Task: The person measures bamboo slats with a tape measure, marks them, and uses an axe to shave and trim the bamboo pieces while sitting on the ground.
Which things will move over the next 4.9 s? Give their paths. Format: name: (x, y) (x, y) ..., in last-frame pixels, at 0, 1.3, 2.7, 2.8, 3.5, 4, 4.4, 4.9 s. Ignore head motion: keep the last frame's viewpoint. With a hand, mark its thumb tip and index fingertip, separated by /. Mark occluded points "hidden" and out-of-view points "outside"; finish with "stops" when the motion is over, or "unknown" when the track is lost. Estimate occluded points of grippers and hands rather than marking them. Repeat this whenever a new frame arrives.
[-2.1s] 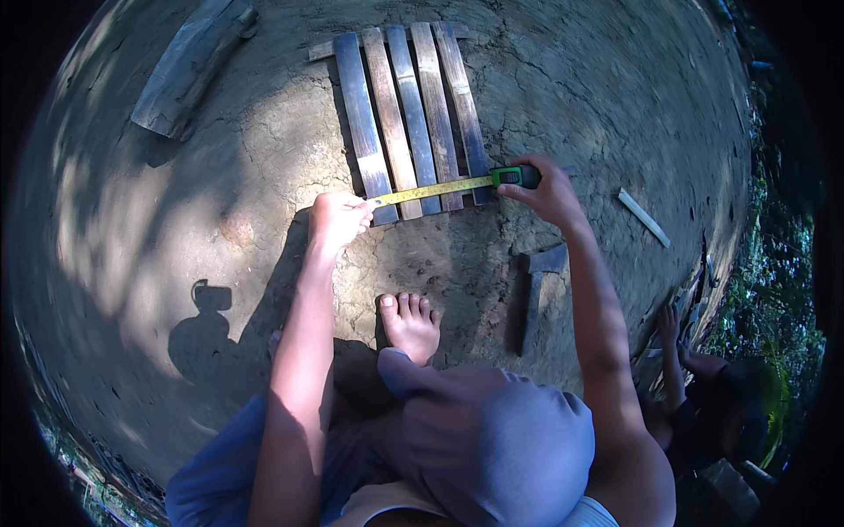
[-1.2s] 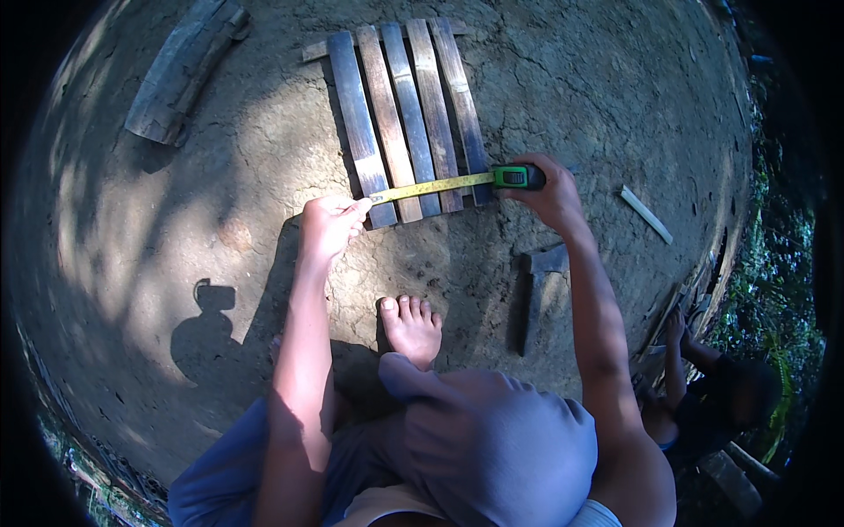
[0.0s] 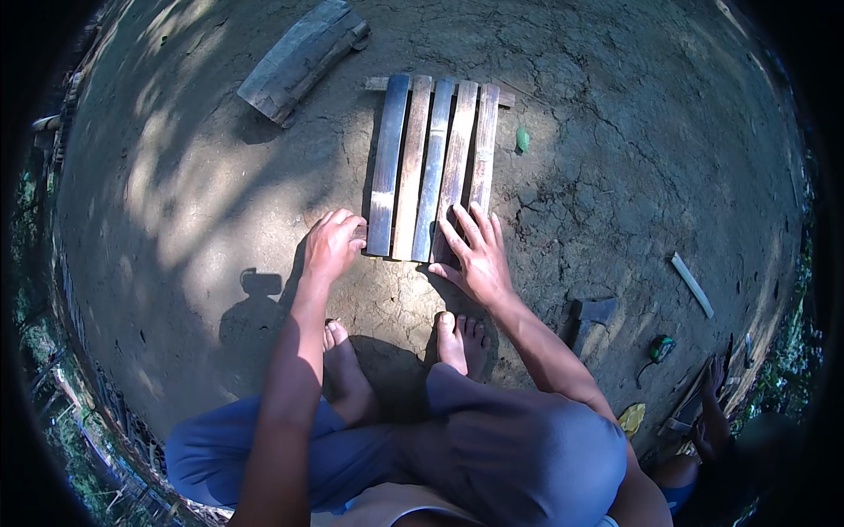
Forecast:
left hand: (360, 242)/(361, 224) (400, 270)/(389, 233) (425, 237)/(429, 199) (426, 235)/(432, 198) (417, 227)/(429, 198) (412, 207)/(425, 185) (399, 207)/(410, 184) (398, 206)/(411, 183)
right hand: (435, 264)/(442, 222) (420, 270)/(420, 234) (455, 237)/(467, 202) (468, 257)/(480, 221) (641, 349)/(664, 348) (620, 432)/(623, 430) (610, 420)/(610, 420) (620, 415)/(621, 416)

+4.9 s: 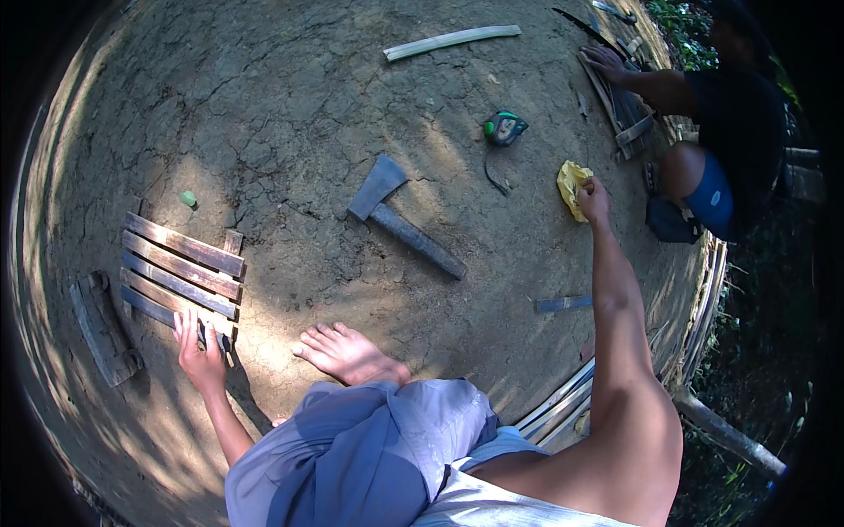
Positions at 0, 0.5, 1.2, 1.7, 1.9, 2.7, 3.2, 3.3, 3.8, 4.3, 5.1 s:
small metal nail: hidden hidden hidden hidden hidden hidden (257, 308) (258, 315) (244, 340) (222, 323) (227, 317)
right hand: (580, 189)/(582, 188) (579, 180)/(583, 181) (589, 185)/(588, 185) (584, 186)/(585, 184) (578, 183)/(581, 181) (474, 166)/(469, 159) (261, 313)/(246, 304) (265, 321)/(245, 311) (250, 324)/(219, 320) (253, 319)/(223, 314) (250, 321)/(222, 312)

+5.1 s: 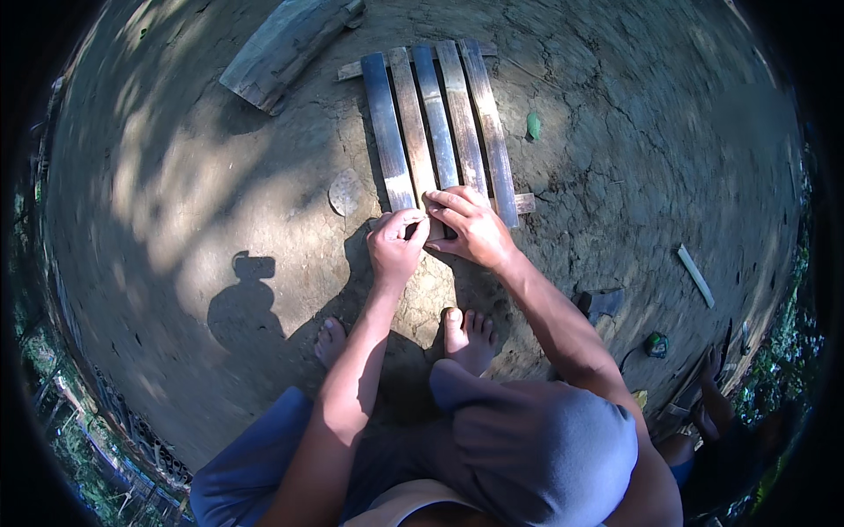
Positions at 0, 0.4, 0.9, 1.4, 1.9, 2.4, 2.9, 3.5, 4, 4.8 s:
short-handled axe: (597, 308) (597, 308) (589, 317) (594, 317) (498, 234) (460, 200) (454, 192) (455, 192) (473, 239) (497, 231)
left hand: (422, 218)/(419, 211) (425, 222)/(420, 215) (426, 221)/(421, 218) (424, 217)/(421, 214) (432, 217)/(428, 213) (431, 216)/(424, 210) (432, 215)/(426, 213) (433, 214)/(430, 211) (432, 221)/(422, 212) (408, 191)/(419, 150)
right hand: (438, 245)/(431, 210) (436, 245)/(434, 209) (570, 312)/(596, 297) (574, 331)/(583, 331) (499, 279)/(512, 236) (437, 247)/(471, 208) (434, 238)/(470, 210) (439, 238)/(470, 210) (477, 267)/(488, 233) (494, 262)/(511, 232)

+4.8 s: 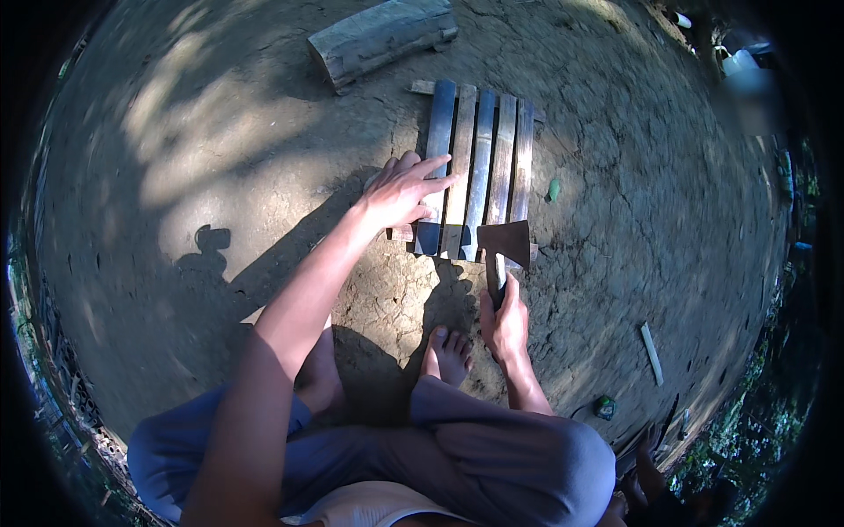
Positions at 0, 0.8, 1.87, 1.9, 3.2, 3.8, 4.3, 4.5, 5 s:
short-handled axe: (498, 267) (479, 263) (481, 259) (488, 261) (561, 300) (561, 300) (561, 300) (561, 300) (560, 311)
left hand: (429, 210)/(453, 178) (453, 202)/(460, 137) (451, 200)/(462, 138) (450, 202)/(462, 139) (445, 260)/(463, 214) (457, 260)/(465, 216) (464, 243)/(465, 236) (463, 241)/(465, 236) (471, 236)/(472, 233)
right hand: (486, 294)/(507, 273) (481, 295)/(499, 267) (479, 289)/(495, 261) (482, 286)/(499, 258) (482, 247)/(483, 243) (481, 247)/(482, 243) (477, 243)/(479, 242) (481, 246)/(481, 240) (544, 316)/(569, 311)

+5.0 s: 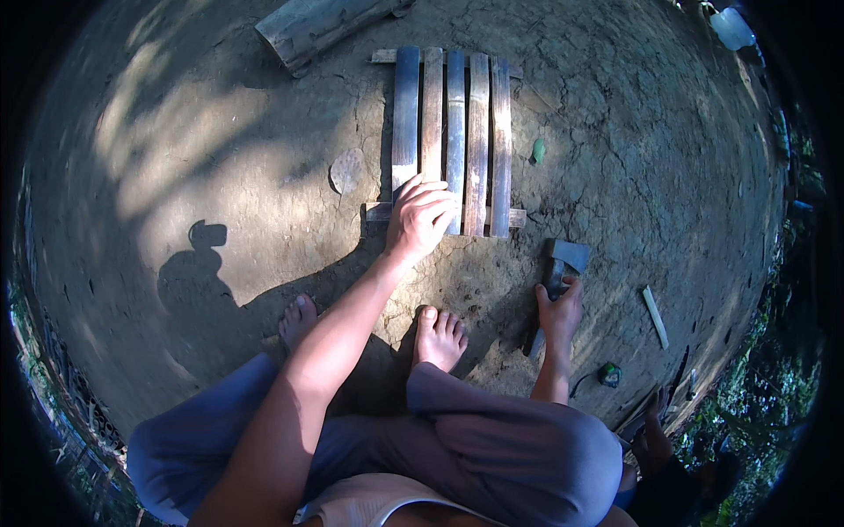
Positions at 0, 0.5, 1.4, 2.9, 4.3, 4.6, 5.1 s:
short-handled axe: (557, 279) (509, 242) (499, 235) (472, 231) (532, 309) stops
left hand: (452, 209)/(453, 205) (448, 210)/(448, 204) (441, 210)/(444, 204) (455, 162)/(451, 101) (418, 234)/(456, 179) (386, 205)/(423, 172) (334, 183)/(374, 154)
right hand: (540, 286)/(566, 278) (496, 264)/(519, 234) (483, 254)/(506, 221) (468, 258)/(485, 225) (561, 349)/(567, 346) (579, 436)/(581, 437) (559, 416)/(560, 416)

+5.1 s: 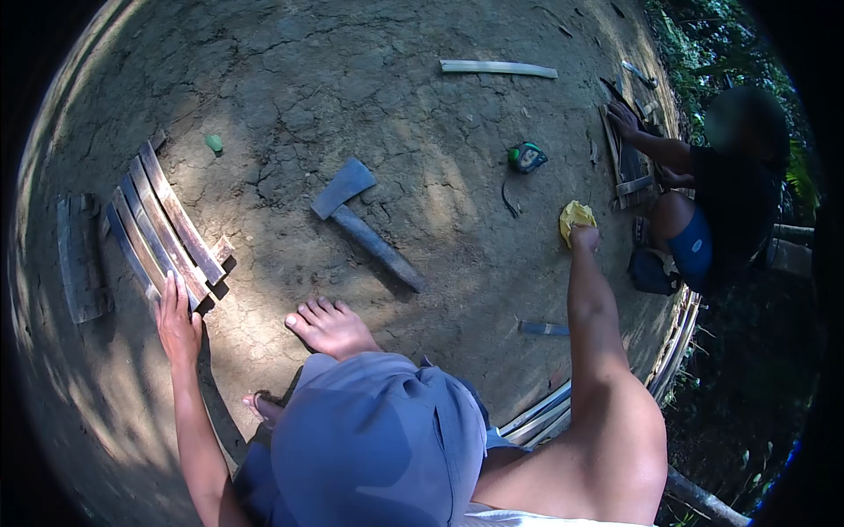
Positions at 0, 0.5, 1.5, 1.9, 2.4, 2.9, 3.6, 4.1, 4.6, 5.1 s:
short-handled axe: (355, 223) (355, 223) (355, 223) (355, 223) (385, 207) (130, 214) (77, 258) (79, 261) (78, 266) (80, 269)
small metal nail: hidden hidden (362, 259) (324, 270) (160, 278) (88, 282) (91, 274) (92, 267) (92, 264) hidden
left hand: (190, 317)/(178, 279) (225, 299)/(203, 258) (357, 272)/(348, 256) (318, 278)/(314, 274) (91, 291)/(91, 291) (87, 284)/(87, 283) (89, 276)/(86, 285) (92, 271)/(90, 281) stops
right hand: (573, 226)/(575, 225) (606, 235)/(606, 231) (376, 247)/(371, 243) (344, 253)/(342, 240) (387, 228)/(395, 218) (144, 248)/(149, 217) (88, 268)/(84, 247) (91, 267)/(85, 249) (89, 262)/(81, 252) (88, 265)/(80, 255)

